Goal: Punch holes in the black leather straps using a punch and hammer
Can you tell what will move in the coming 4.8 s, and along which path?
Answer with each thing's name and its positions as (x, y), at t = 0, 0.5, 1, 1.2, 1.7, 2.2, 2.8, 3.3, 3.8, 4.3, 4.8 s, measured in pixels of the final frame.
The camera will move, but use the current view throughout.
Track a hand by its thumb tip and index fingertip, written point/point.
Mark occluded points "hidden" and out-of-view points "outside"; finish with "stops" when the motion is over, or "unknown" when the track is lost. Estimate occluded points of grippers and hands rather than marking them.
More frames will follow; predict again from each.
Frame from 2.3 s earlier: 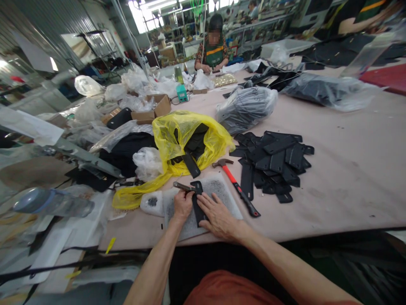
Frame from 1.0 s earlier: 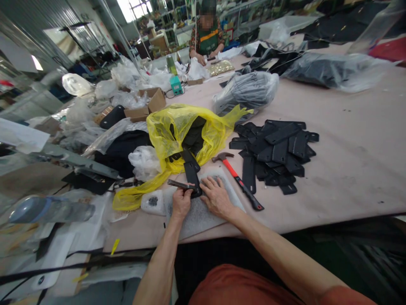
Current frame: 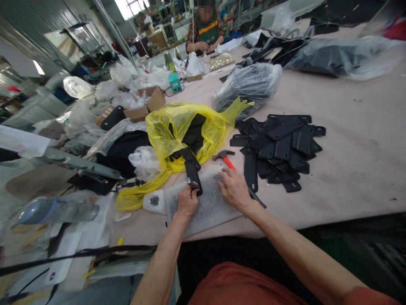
red and black claw hammer: (236, 175) (242, 181) (229, 168) (233, 165) (231, 175) (234, 171) (238, 178) stops
metal hole punch: (191, 185) (194, 182) (196, 187) (195, 186) (193, 184) (190, 183) (181, 186) (175, 185) (175, 185) (174, 186) (170, 186)
black leather strap: (193, 177) (193, 177) (193, 177) (193, 177) (193, 177) (193, 177) (194, 179) (192, 179) (258, 142) hidden hidden
black leather strap: (190, 158) (190, 158) (190, 158) (190, 158) (190, 158) (190, 158) (190, 158) (190, 158) (190, 158) (189, 162) (205, 206)
left hand: (194, 190)/(197, 185) (195, 191)/(197, 188) (195, 191)/(198, 188) (195, 191)/(197, 188) (195, 191)/(197, 188) (194, 190)/(196, 187) (187, 189)/(190, 186) (184, 190)/(186, 188) (182, 189)/(182, 186) stops
right hand: (221, 184)/(219, 175) (229, 170)/(232, 175) (224, 178)/(234, 184) (229, 177)/(236, 183) (228, 180)/(237, 185) (219, 183)/(215, 176) (200, 192)/(198, 189) (193, 176)/(192, 169) (247, 137)/(249, 131) (196, 165)/(195, 158) (213, 214)/(209, 204)

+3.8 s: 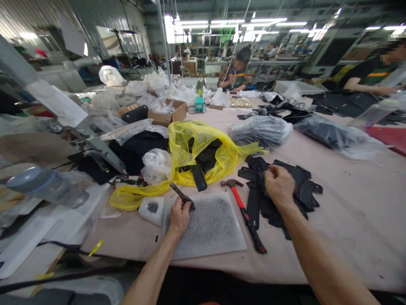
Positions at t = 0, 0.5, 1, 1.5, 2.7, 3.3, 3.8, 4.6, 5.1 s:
red and black claw hammer: (243, 211) (243, 211) (243, 211) (243, 211) (243, 211) (248, 215) (259, 183) (256, 195) (249, 210)
metal hole punch: (182, 196) (182, 196) (177, 195) (180, 196) (196, 198) (200, 196) (201, 197) (201, 196) (198, 198)
black leather strap: (199, 177) (198, 178) (205, 228) stops
left hand: (188, 202)/(188, 199) (188, 201)/(188, 201) (185, 201)/(185, 200) (188, 202)/(188, 200) (200, 203)/(202, 201) stops
right hand: (264, 173)/(266, 169) (207, 182)/(206, 176) (216, 240)/(212, 227) (203, 237)/(204, 214) (209, 226)/(207, 214) (240, 212)/(243, 214) (266, 198)/(271, 205) (258, 206)/(263, 214) (211, 244)/(209, 219)

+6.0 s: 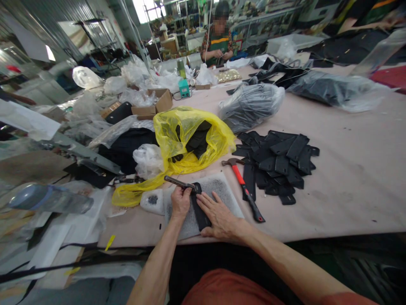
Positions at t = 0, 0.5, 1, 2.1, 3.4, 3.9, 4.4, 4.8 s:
red and black claw hammer: (243, 186) (243, 186) (243, 186) (243, 186) hidden (221, 181) (249, 169) (231, 179)
metal hole punch: (181, 184) (179, 194) (182, 189) (185, 183) (196, 182) (198, 186) (192, 181) (192, 182)
black leather strap: (200, 207) (197, 187) (199, 186) (194, 178) stops
left hand: (190, 187)/(191, 186) (190, 197)/(191, 195) (190, 194)/(192, 192) (193, 187)/(195, 185) stops
right hand: (202, 235)/(197, 202) (198, 194)/(195, 182) (203, 204)/(200, 191) (203, 193)/(198, 183) unknown

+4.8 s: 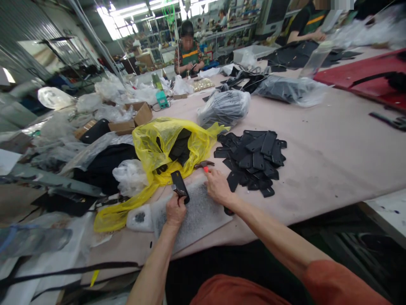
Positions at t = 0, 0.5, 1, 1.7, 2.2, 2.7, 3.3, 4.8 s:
red and black claw hammer: (214, 182) (192, 184) stops
metal hole punch: (178, 192) (158, 191) (162, 197) (161, 201) (159, 201) (157, 201) (159, 198) (146, 223)
black leather strap: (233, 180) (233, 180) (233, 180) hidden hidden (220, 180) (223, 182) (231, 171)
left hand: (182, 197)/(183, 194) (170, 193)/(172, 193) (171, 200)/(172, 199) (167, 203)/(169, 200) unknown
right hand: (204, 183)/(203, 179) (187, 200)/(183, 193) (181, 188)/(181, 186) unknown

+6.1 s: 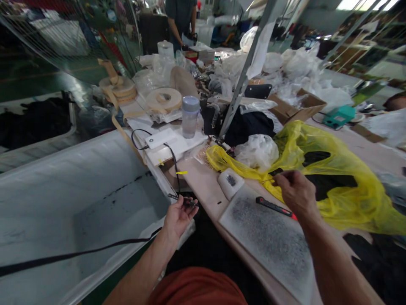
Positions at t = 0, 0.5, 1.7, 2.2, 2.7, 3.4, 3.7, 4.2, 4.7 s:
metal hole punch: (184, 201) (191, 204) (187, 204) (188, 205) (191, 206) stops
thin metal pick: (279, 176) (224, 212) (211, 211) (213, 211) (213, 212) (214, 213) (207, 213) (224, 209) (212, 217)
left hand: (183, 196)/(186, 199) (190, 200)/(192, 202) (187, 200)/(189, 202) (187, 200)/(189, 203) (187, 201)/(191, 202) (188, 201)/(196, 200) stops
right hand: (274, 179)/(274, 181) (226, 215)/(224, 213) (215, 214)/(214, 212) (214, 212)/(212, 212) (217, 213)/(216, 212) (212, 214)/(209, 215) (205, 215)/(201, 214) (228, 210)/(223, 209) (215, 220)/(211, 228)

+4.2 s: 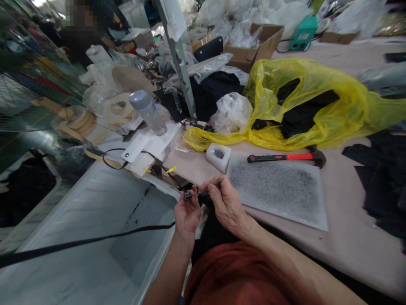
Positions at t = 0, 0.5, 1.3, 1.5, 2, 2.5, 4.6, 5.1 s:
metal hole punch: (188, 196) (190, 198) (180, 195) (175, 192) (174, 190) (202, 171) (221, 142) (219, 140)
thin metal pick: (208, 188) (205, 200) (219, 183) (219, 179) hidden hidden hidden hidden
left hand: (186, 194)/(188, 187) (186, 194)/(189, 189) (180, 193)/(181, 192) (178, 190)/(178, 191) (177, 188)/(179, 189) (207, 175)/(208, 175) (229, 164)/(215, 149) (227, 163)/(214, 148)
right hand: (211, 188)/(208, 189) (209, 202)/(209, 210) (221, 187)/(221, 192) (223, 182)/(220, 183) (223, 172)/(219, 172) (219, 162)/(214, 157) (210, 126)/(217, 138) (215, 124)/(221, 136)

